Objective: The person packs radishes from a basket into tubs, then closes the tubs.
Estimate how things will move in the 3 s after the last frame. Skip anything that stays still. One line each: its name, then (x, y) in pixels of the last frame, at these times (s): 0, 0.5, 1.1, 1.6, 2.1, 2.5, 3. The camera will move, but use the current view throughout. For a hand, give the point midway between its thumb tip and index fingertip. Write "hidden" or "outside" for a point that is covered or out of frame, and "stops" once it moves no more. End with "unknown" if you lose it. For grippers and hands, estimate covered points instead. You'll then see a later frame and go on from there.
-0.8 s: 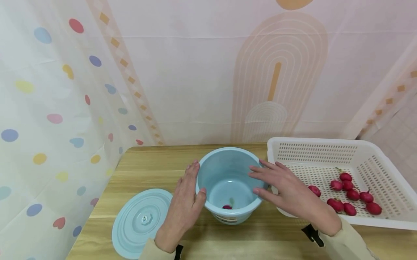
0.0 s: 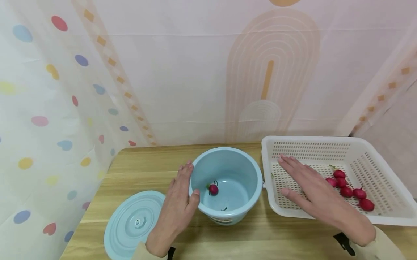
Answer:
right hand: (269, 175) (287, 175) (295, 172) (296, 175) (294, 181) (305, 176) (305, 172)

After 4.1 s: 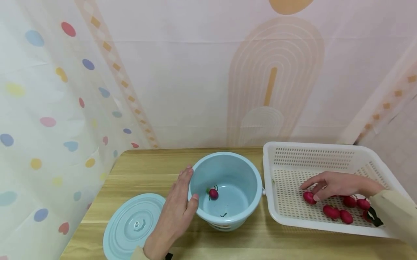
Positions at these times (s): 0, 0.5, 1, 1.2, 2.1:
round red radish: (309, 197) (309, 197) (314, 187) (319, 179) (318, 174)
right hand: (296, 193) (295, 199) (300, 188) (305, 181) (305, 172)

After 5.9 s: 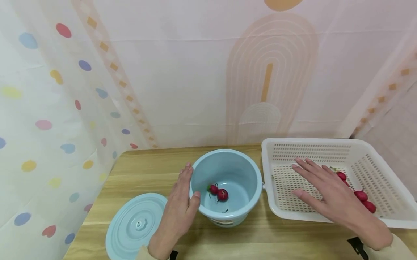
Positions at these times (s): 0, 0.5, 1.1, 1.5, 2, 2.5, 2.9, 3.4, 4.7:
large red radish: (330, 204) (330, 204) (330, 204) (330, 204) (330, 204) (330, 204) (329, 205) (329, 204) (328, 178)
right hand: (282, 180) (300, 179) (312, 180) (317, 179) (315, 186) (313, 196) (314, 201) (315, 202) (317, 177)

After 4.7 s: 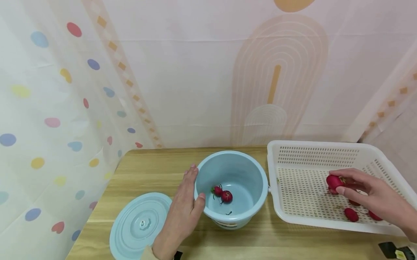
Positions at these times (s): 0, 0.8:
large red radish: (334, 182) (321, 180)
right hand: (323, 180) (310, 180)

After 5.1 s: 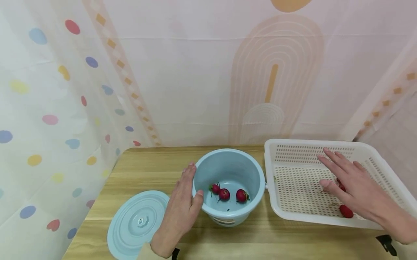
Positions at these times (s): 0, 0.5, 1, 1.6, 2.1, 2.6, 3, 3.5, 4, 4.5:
pinkish-red radish: (326, 186) (326, 186) (326, 186) (326, 186) (326, 186) (326, 186) (326, 186) (330, 188) (331, 186) (337, 171)
right hand: (308, 167) (322, 160) (329, 153) (323, 157) (318, 168) (317, 177) (319, 183) (317, 186) (317, 186) (323, 171)

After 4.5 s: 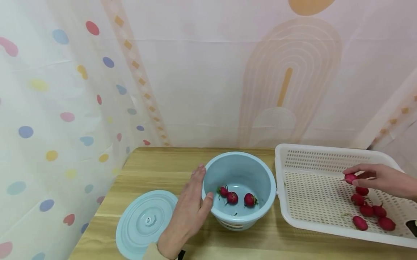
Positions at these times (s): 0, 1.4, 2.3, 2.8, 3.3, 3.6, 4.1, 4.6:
pinkish-red radish: (351, 178) (353, 171) (334, 177) (306, 182) (288, 183) (275, 183) (257, 187) hidden
right hand: (336, 178) (340, 170) (322, 175) (295, 181) (275, 182) (264, 182) (248, 189) (238, 190)

